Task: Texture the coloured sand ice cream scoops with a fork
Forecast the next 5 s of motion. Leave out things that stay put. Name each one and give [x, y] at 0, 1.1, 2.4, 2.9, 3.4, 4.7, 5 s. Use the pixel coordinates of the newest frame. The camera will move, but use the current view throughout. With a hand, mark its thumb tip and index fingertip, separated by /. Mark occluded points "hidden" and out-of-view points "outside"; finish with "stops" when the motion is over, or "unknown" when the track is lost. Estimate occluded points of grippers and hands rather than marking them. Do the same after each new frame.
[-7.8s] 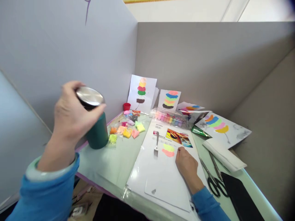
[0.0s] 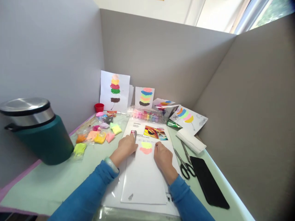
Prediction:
metal fork: [135, 136] [161, 142] [166, 145] [167, 144] [170, 144] [165, 146] [165, 145]
left hand: [135, 144]/[133, 138] [147, 144]/[145, 149] [134, 142]/[137, 143] stops
right hand: [158, 146]/[157, 146] [154, 142]/[152, 143] [156, 142]/[156, 144] [158, 140]/[156, 147] [160, 141]/[157, 149] [158, 144]/[155, 153] [157, 144]/[155, 154]

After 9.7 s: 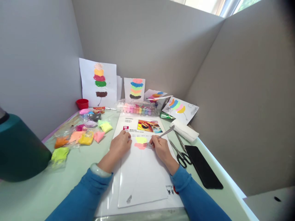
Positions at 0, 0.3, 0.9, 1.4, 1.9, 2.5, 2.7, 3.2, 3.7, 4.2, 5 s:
metal fork: [161, 136] [163, 135] [163, 135] [164, 135] [154, 137] [156, 137] [153, 138] [158, 136] [154, 136] [154, 136] [161, 136]
right hand: [153, 135]/[151, 145] [155, 135]/[152, 144] [156, 135]/[152, 144] [156, 134]/[153, 143] [145, 137]/[142, 145] [147, 137]/[144, 146] [144, 138]/[141, 146] [150, 136]/[147, 144] [146, 137]/[143, 144] [146, 137]/[143, 145] [153, 137]/[150, 145]

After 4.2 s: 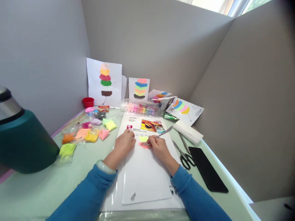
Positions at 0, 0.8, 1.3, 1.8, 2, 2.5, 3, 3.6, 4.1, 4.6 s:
metal fork: [158, 136] [165, 136] [165, 136] [163, 137] [166, 136] [167, 135] [167, 135] [168, 135] [166, 136] [165, 137]
right hand: [150, 137]/[147, 144] [156, 136]/[154, 145] [157, 136]/[154, 145] [155, 137]/[153, 145] [158, 136]/[156, 145] [159, 136]/[156, 144] [159, 135]/[156, 142] [161, 135]/[158, 142] [158, 136]/[154, 144] [157, 137]/[154, 145]

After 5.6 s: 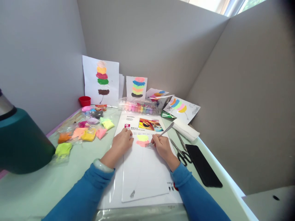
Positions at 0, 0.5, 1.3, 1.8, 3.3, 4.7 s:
right hand: [154, 136]/[152, 144] [155, 135]/[153, 143] [148, 136]/[145, 144] [148, 135]/[144, 143] [153, 135]/[150, 142] [154, 135]/[151, 143]

